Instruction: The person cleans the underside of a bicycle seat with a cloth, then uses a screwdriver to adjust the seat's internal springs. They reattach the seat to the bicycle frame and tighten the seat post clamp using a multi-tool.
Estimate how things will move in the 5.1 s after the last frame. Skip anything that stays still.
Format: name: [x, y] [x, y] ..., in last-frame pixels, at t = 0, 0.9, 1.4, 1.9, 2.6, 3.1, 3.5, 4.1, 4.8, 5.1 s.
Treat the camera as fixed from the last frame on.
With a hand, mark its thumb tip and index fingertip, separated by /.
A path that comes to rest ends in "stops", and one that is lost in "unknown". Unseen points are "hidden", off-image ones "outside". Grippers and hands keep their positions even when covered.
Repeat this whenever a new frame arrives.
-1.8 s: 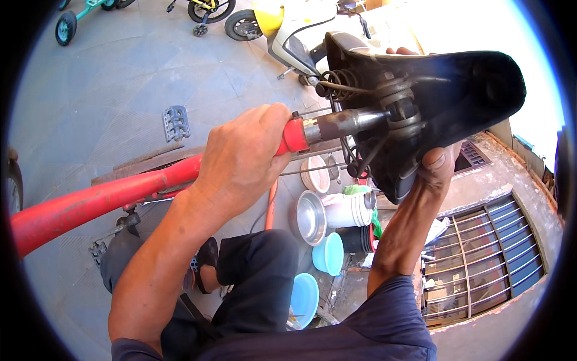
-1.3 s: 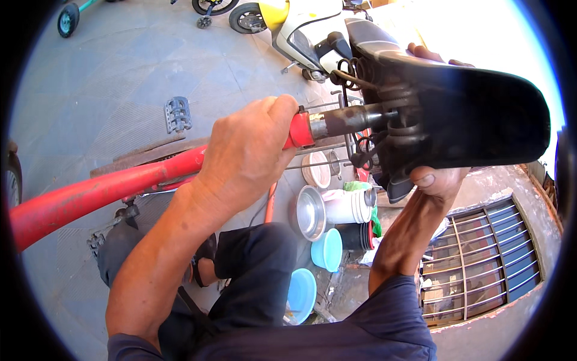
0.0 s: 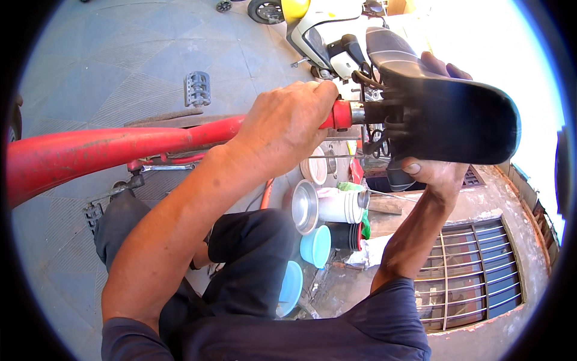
black bicycle saddle with springs: [428, 113] [429, 125] [440, 119] [431, 132] [435, 130] [440, 118] [447, 126] [407, 195] [343, 246] [327, 248]
left hand: [326, 123]/[321, 101] [324, 123]/[320, 102] [314, 123]/[317, 103] [311, 123]/[316, 103] [297, 117]/[315, 98] [308, 124]/[321, 102] [308, 124]/[322, 101] [396, 256]/[405, 217] [335, 241]/[322, 243] [308, 243]/[303, 241]
right hand: [404, 167]/[439, 61] [422, 165]/[445, 96] [455, 153]/[456, 103] [468, 172]/[451, 130] [459, 171]/[447, 122] [444, 164]/[464, 109] [439, 169]/[466, 115] [423, 238]/[417, 197] [331, 276]/[346, 224] [308, 278]/[335, 230]

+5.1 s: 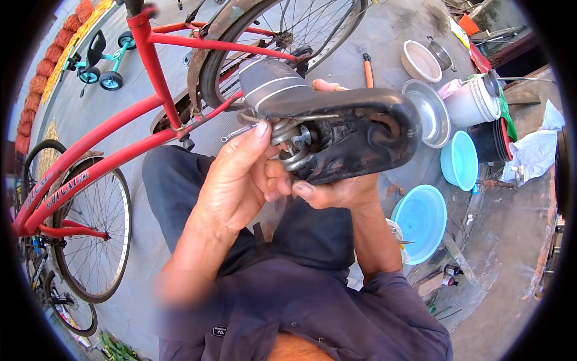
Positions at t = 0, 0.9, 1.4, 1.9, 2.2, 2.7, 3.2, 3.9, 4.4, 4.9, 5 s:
black bicycle saddle with springs: [329, 125] [299, 133] [299, 139] [300, 136] [299, 133] [307, 99] [285, 79] [278, 44] hidden hidden hidden
left hand: [252, 121]/[285, 125] [243, 132]/[282, 142] [250, 139]/[280, 150] [275, 147]/[289, 145] [284, 147]/[293, 144] [243, 145]/[253, 128] [267, 95]/[219, 24] [246, 72]/outside [158, 26]/[123, 18] [167, 9]/outside [169, 8]/outside
right hand: [297, 183]/[327, 90] [280, 180]/[299, 110] [282, 174]/[302, 114] [307, 149]/[309, 110] [309, 147]/[307, 106] [335, 97]/[316, 62] [293, 43]/[278, 34] outside unknown

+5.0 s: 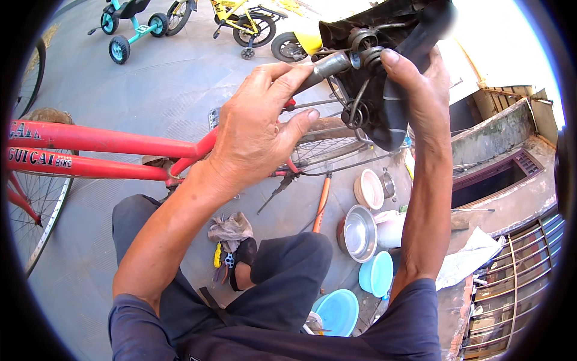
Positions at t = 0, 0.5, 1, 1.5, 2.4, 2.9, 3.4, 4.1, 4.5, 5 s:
black bicycle saddle with springs: [386, 56] [385, 44] [379, 41] [377, 37] [368, 51] [363, 42] [365, 51] [357, 43] [351, 50] [369, 47]
left hand: [302, 112]/[309, 63] [305, 118]/[309, 71] [305, 121]/[314, 72] [306, 120]/[314, 72] [384, 96]/outside [379, 83]/[321, 9] [368, 85]/[325, 12] [354, 80]/[314, 10] [310, 110]/[276, 49] [276, 112]/[263, 99]
right hand: [386, 51]/[390, 32] [373, 53]/[391, 25] [363, 59]/[384, 19] [357, 59]/[381, 18] [422, 37]/[375, 2] unknown

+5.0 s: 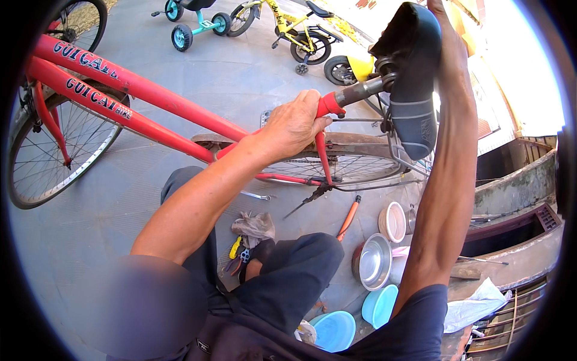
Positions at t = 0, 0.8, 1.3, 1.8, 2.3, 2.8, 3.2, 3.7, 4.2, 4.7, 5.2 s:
black bicycle saddle with springs: [411, 77] [405, 71] [404, 81] [410, 87] [423, 99] [414, 91] [417, 92] [403, 82] [413, 82] [422, 93] [420, 87]
left hand: [327, 120]/[318, 106] [325, 118]/[315, 106] [426, 35]/[389, 3] [432, 42]/[403, 14] [414, 35]/[381, 8] [417, 41]/[387, 15] [416, 40]/[390, 18] [420, 43]/[389, 18] [447, 32]/[416, 21] [439, 32]/[441, 35] [428, 29]/[421, 34]
right hand: outside/[414, 17] outside/[397, 23] outside/[389, 8] [505, 22]/[478, 20] outside outside outside outside/[393, 11] [461, 107]/[447, 109] [459, 113]/[436, 106] [460, 115]/[443, 107]

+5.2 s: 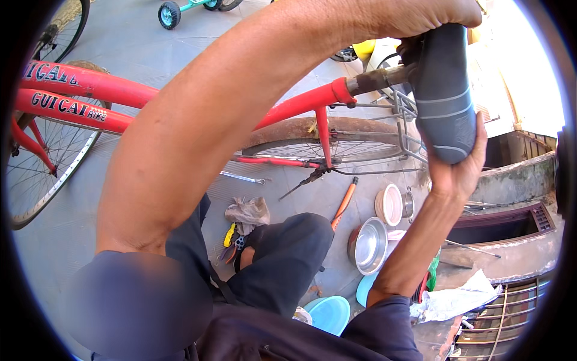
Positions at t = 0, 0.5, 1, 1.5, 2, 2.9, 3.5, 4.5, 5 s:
black bicycle saddle with springs: [444, 86] [442, 91] [443, 100] [445, 102] [443, 98] [426, 74] [436, 71] [428, 67] [433, 68]
left hand: [478, 28]/[463, 30] [476, 12]/[464, 18] [483, 26]/[470, 29] [480, 20]/[470, 19] [474, 21]/[467, 23] outside [483, 1]/[466, 12] outside outside
right hand: [479, 119]/[460, 105] [480, 135]/[463, 118] [477, 114]/[458, 97] [477, 119]/[460, 101] [475, 118]/[458, 102] [491, 103]/[472, 82] [471, 120]/[448, 95] [465, 126]/[435, 106] [465, 135]/[445, 118]

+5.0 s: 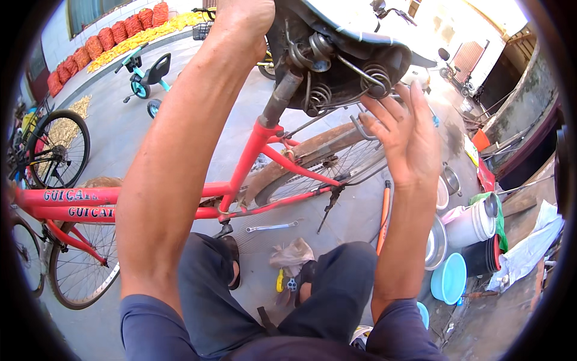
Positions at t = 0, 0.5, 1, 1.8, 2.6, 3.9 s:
black bicycle saddle with springs: [334, 50] [345, 58] [385, 102] [356, 175] [357, 176] [342, 182]
left hand: outside outside outside [308, 171]/[285, 148] [336, 184]/[311, 168] [323, 203]/[316, 188]
right hand: [414, 84]/[390, 83] [375, 116]/[368, 97] [434, 137]/[406, 120] [417, 170]/[403, 154] [395, 177]/[396, 153] [370, 179]/[385, 156]

